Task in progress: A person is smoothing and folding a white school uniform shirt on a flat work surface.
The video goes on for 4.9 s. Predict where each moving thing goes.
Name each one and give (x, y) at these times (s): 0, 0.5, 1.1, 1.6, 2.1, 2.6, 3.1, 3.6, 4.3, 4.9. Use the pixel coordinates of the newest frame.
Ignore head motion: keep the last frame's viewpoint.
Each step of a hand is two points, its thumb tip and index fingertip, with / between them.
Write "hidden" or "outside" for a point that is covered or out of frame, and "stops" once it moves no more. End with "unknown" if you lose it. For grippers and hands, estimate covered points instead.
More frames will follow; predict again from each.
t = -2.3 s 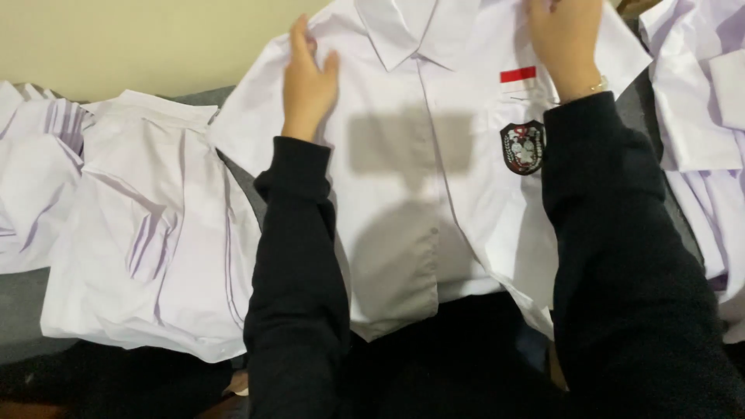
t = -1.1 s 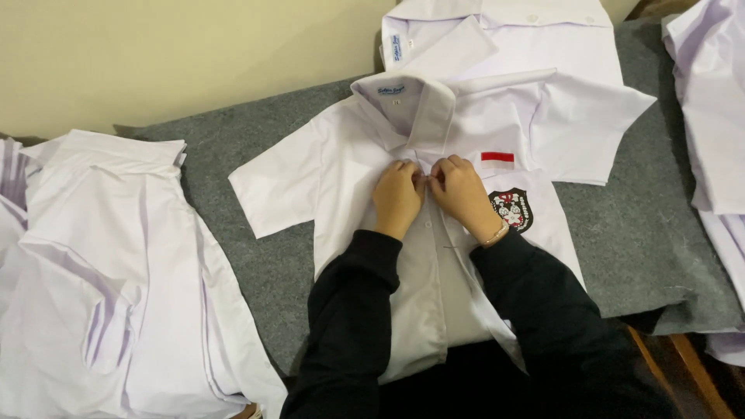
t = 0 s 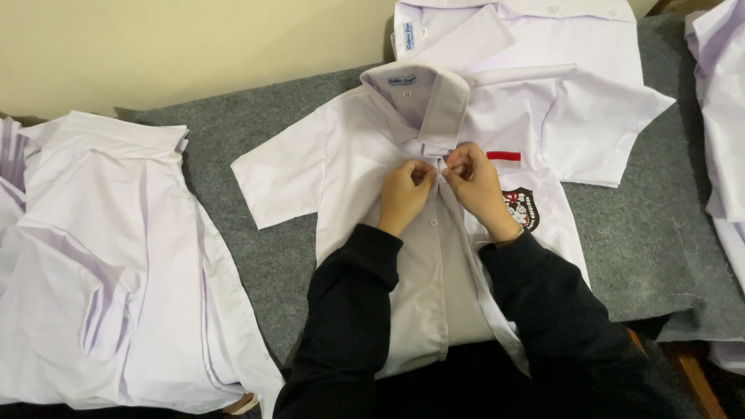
right hand: (443, 171)/(448, 161) (446, 175)/(450, 163) (432, 179)/(449, 161) (430, 179)/(446, 164) (445, 173)/(455, 159) (447, 174)/(451, 159) (438, 178)/(452, 156) (436, 175)/(453, 160) (430, 182)/(441, 172) (431, 181)/(439, 173)

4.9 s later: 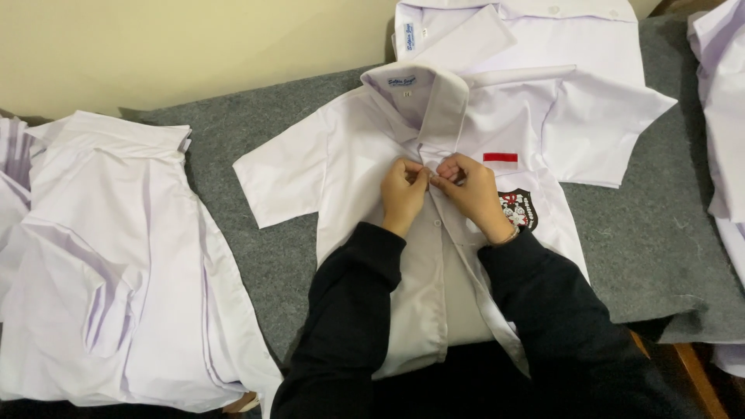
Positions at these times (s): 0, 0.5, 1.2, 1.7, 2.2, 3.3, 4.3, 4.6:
white short-sleeved uniform shirt with badge: (443, 209) (442, 211) (442, 210) (443, 210) (443, 210) (447, 238) (453, 238) (454, 238)
left hand: (425, 170)/(420, 169) (426, 170)/(421, 169) (430, 171)/(422, 166) (428, 176)/(410, 171) (427, 175)/(419, 161) (407, 165)/(404, 149) (399, 122)/(405, 138) (399, 107)/(408, 119)
right hand: (431, 181)/(439, 173) (433, 182)/(435, 172) (437, 175)/(436, 173) (434, 174)/(434, 173) (435, 176)/(436, 171) (487, 350)/(466, 313) (486, 357)/(470, 318) (482, 362)/(465, 321)

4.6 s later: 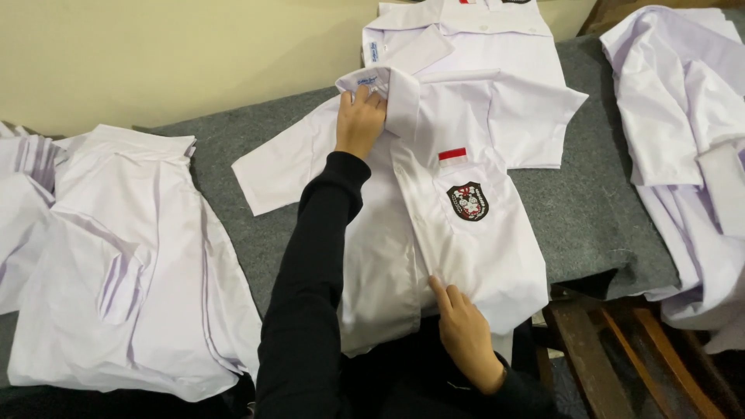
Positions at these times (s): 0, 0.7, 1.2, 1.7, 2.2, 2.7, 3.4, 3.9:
left hand: (368, 100)/(376, 109) (373, 109)/(380, 116) (376, 98)/(380, 100) (371, 130)/(382, 112) (393, 114)/(386, 109) (396, 114)/(392, 102) (404, 136)/(400, 137) (388, 128)/(388, 126)
right hand: (452, 315)/(434, 278) (411, 338)/(408, 328) (424, 348)/(426, 341) (447, 342)/(455, 330) (456, 335)/(453, 324) (459, 340)/(452, 330) (462, 347)/(453, 330) (463, 351)/(456, 334)

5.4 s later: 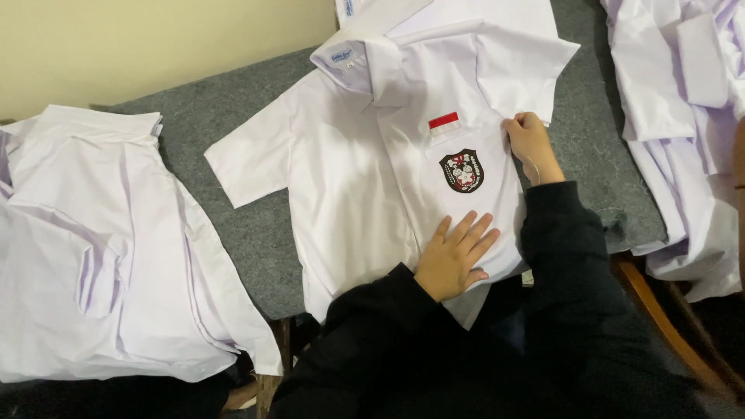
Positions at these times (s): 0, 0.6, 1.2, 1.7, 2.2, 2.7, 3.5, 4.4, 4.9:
white short-sleeved uniform shirt with badge: (403, 177) (401, 179) (395, 176) (397, 164) stops
left hand: (489, 275)/(498, 232) (488, 296)/(505, 264) (394, 191)/(394, 189) (400, 188)/(397, 186) (402, 183)/(396, 186) (400, 184)/(396, 187) stops
right hand: (506, 122)/(509, 127) (495, 125)/(515, 116) (396, 202)/(412, 198) (412, 183)/(411, 183) (408, 187)/(410, 184) (406, 185)/(404, 184) (407, 185)/(406, 184) stops

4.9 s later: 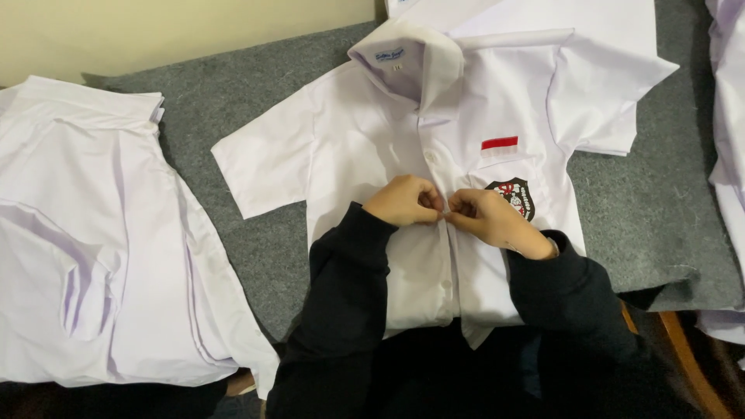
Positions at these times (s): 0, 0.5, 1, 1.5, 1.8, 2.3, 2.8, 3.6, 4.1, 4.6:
left hand: (438, 219)/(439, 211) (440, 216)/(439, 210) (440, 216)/(437, 210) (441, 217)/(440, 210) (441, 217)/(440, 210) (447, 215)/(432, 202) (442, 215)/(428, 198) (435, 205)/(420, 186) (432, 207)/(440, 196) (440, 219)/(442, 196)
right hand: (451, 218)/(452, 215) (451, 215)/(451, 214) (450, 214)/(449, 213) (453, 211)/(445, 212) (448, 221)/(445, 213) (441, 224)/(442, 208) (444, 227)/(447, 214) (437, 218)/(446, 209) (437, 217)/(448, 207) (439, 217)/(443, 201)

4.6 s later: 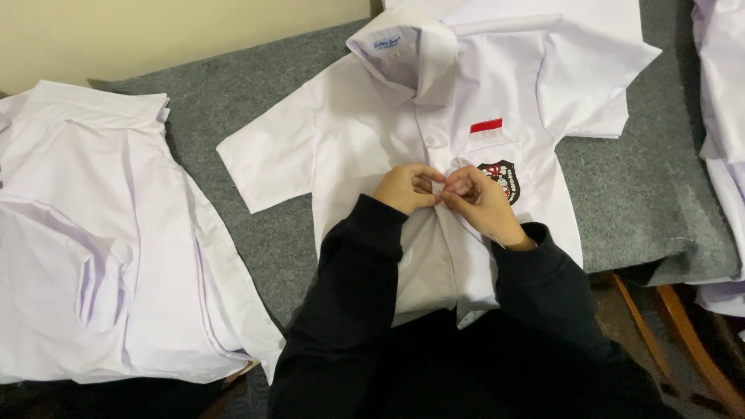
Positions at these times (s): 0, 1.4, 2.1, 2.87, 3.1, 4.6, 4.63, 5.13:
white short-sleeved uniform shirt with badge: (438, 173) (444, 177) (445, 178) (442, 180) (442, 181) (445, 190) stops
left hand: (442, 201)/(443, 178) (435, 202)/(415, 182) (435, 200)/(415, 188) (433, 199)/(415, 187) (433, 192)/(419, 185) (397, 313)/(398, 300) (377, 308)/(371, 295) (329, 312)/(326, 314)
right hand: (441, 199)/(444, 183) (438, 192)/(439, 185) (443, 188)/(441, 187) (443, 196)/(438, 186) (441, 196)/(437, 188) (488, 333)/(484, 305) (503, 317)/(502, 292) (577, 260)/(586, 257)

